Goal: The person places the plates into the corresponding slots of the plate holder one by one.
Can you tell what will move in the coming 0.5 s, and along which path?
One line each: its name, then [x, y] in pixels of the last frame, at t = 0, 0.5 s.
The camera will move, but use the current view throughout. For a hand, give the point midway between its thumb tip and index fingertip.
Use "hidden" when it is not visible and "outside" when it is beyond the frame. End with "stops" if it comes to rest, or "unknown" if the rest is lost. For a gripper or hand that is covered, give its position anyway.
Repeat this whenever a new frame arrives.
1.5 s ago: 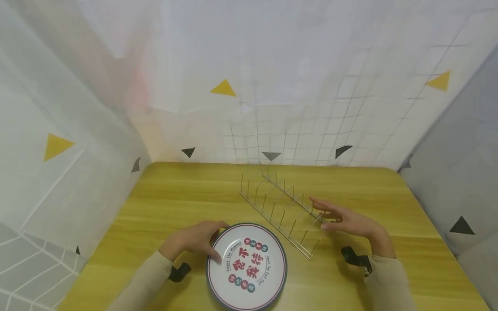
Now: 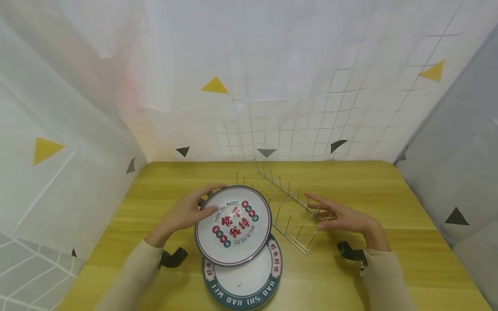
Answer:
white plate with red Chinese characters: [233, 225] [229, 146]
left hand: [227, 198] [218, 132]

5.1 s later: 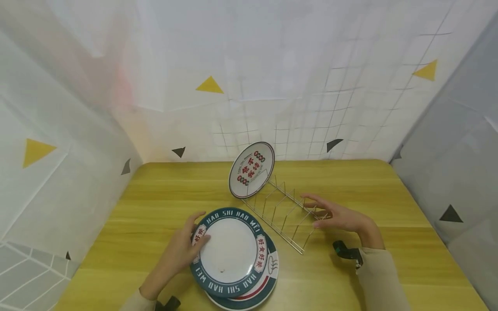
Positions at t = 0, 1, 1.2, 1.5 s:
teal-rimmed HAO SHI HAO WEI plate: [229, 251] [226, 222] [227, 209] [231, 170]
left hand: [214, 225] [207, 202] [207, 190] [213, 156]

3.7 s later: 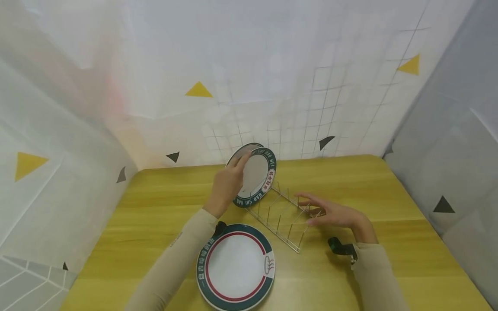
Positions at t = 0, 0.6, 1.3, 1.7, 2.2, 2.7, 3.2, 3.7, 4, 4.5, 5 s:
teal-rimmed plate with red ring: [236, 267] [236, 267] [236, 267] [235, 267] [235, 266] [235, 267] [228, 257] [227, 252] [227, 251] [223, 235] [243, 168]
left hand: [251, 160] [252, 161] [222, 220] [218, 250] [215, 248] [215, 252] [208, 235] [212, 226] [213, 226] [208, 211] [233, 145]

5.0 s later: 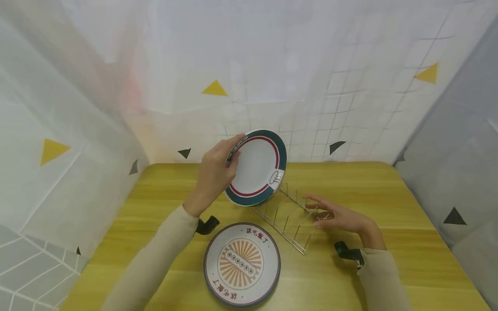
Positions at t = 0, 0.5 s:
teal-rimmed plate with red ring: [255, 167] [267, 164]
left hand: [246, 145] [268, 141]

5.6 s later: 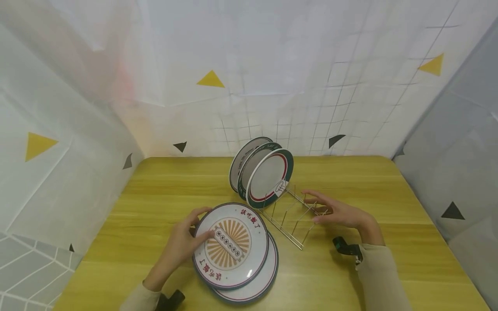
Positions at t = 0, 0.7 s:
white plate with orange sunburst: [230, 244] [220, 206]
left hand: [218, 222] [200, 189]

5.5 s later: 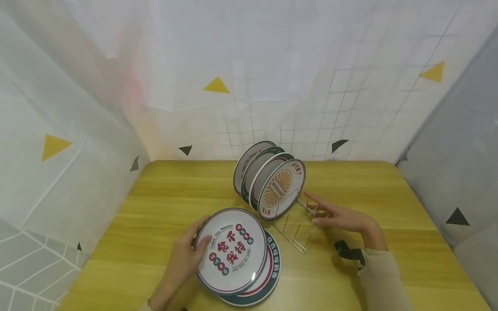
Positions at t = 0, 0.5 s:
white plate with red Chinese characters: [230, 251] [226, 229]
left hand: [215, 227] [207, 211]

